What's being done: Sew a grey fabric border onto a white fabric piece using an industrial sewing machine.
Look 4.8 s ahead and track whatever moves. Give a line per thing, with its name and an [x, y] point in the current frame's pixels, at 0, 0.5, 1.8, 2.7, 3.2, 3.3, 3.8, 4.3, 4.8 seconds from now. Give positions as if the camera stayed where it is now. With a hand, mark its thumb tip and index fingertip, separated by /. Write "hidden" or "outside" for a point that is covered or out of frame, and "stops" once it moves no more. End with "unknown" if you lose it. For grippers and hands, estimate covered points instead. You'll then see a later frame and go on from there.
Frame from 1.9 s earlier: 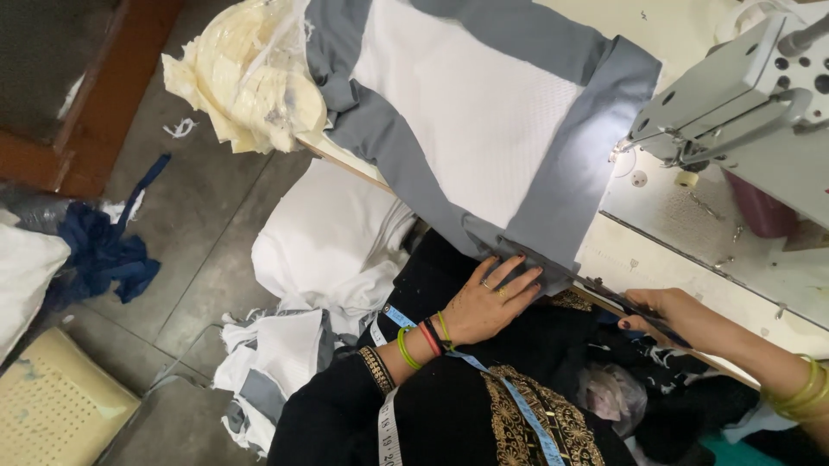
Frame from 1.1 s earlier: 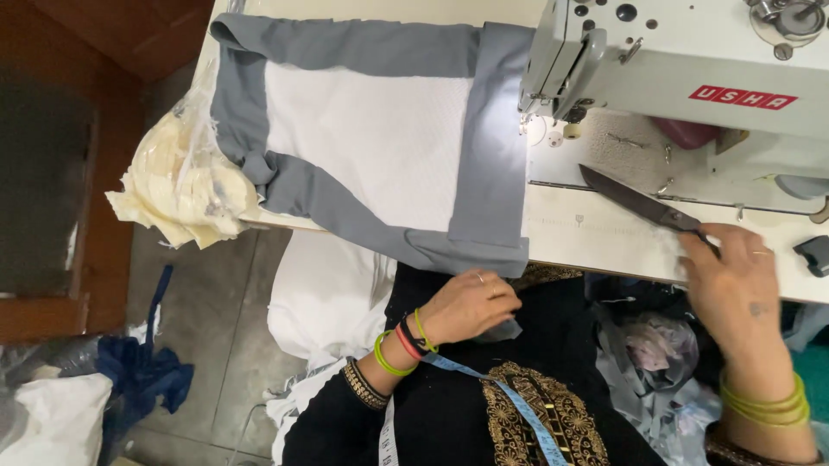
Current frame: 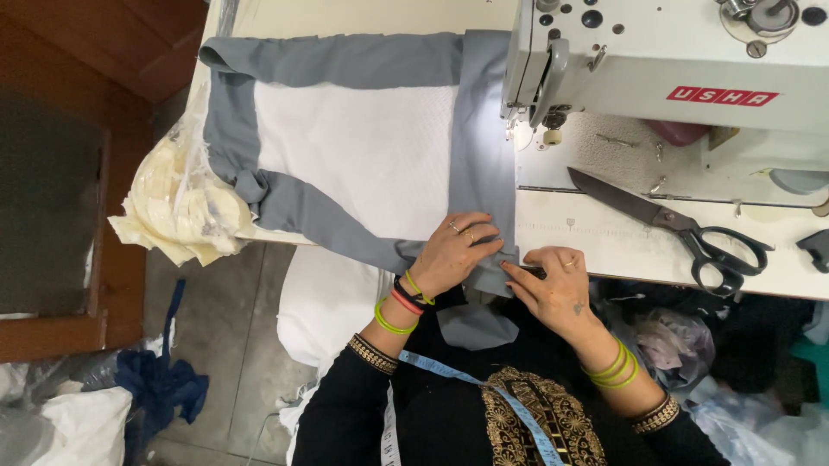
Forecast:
white fabric piece with grey border: [361, 155] [359, 155] [353, 118] [352, 114] [349, 112] [348, 112] [348, 114] [349, 117] [361, 108]
left hand: [483, 254]/[497, 243] [480, 268]/[500, 254] [480, 182]/[502, 168] [482, 166]/[498, 155] [480, 162]/[494, 153] [479, 161]/[494, 151] [479, 160]/[495, 149] [479, 152]/[493, 130] [470, 136]/[486, 125]
right hand: [510, 284]/[503, 264] [564, 264]/[562, 250] [572, 262]/[571, 251] [571, 263]/[567, 253] [559, 263]/[556, 253] [550, 261]/[547, 250] [496, 228]/[491, 198] [490, 229]/[488, 199] [475, 238]/[482, 198]

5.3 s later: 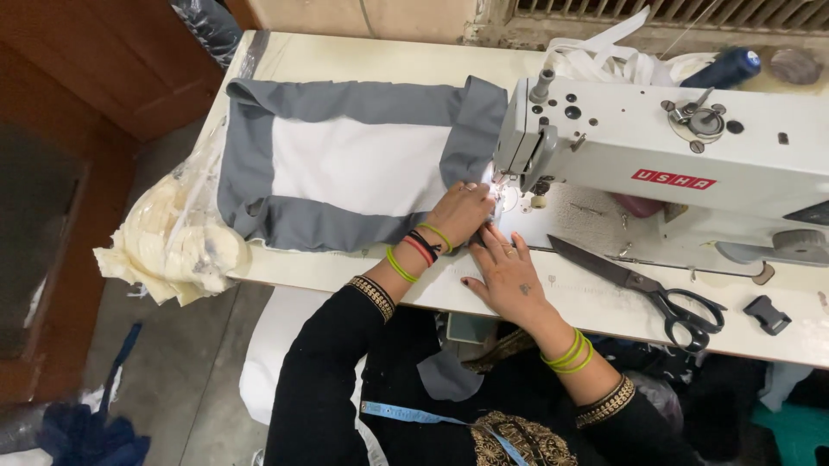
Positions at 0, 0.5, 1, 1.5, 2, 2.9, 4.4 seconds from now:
left hand: [483, 212]/[485, 208] [489, 215]/[503, 204] [467, 211]/[477, 202] [480, 234]/[485, 233] [483, 244]/[496, 237] [475, 248]/[492, 237] [484, 222]/[494, 216]
right hand: [465, 279]/[474, 244] [465, 279]/[475, 247] [466, 287]/[471, 250] [462, 292]/[468, 252] [492, 307]/[490, 276] [768, 286]/[779, 263] [777, 296]/[787, 272]

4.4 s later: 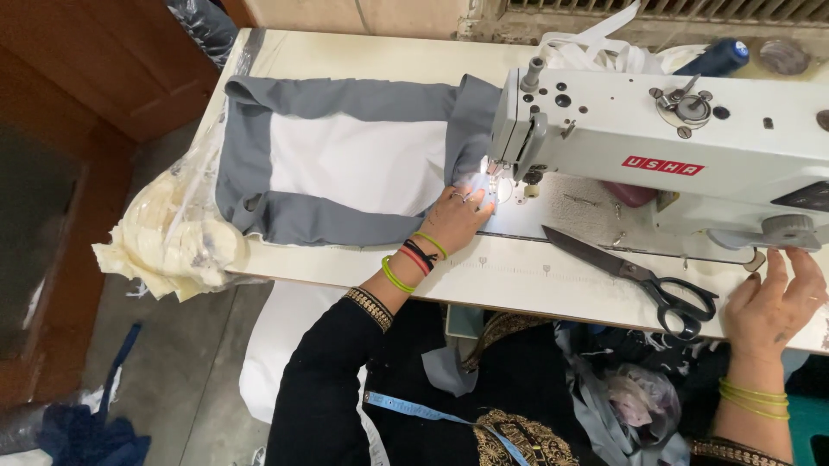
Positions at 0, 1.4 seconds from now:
large black tailor's scissors: [635, 272] [629, 293]
left hand: [477, 216]/[487, 210] [467, 181]/[464, 175]
right hand: [763, 282]/[771, 258] [656, 336]/[658, 314]

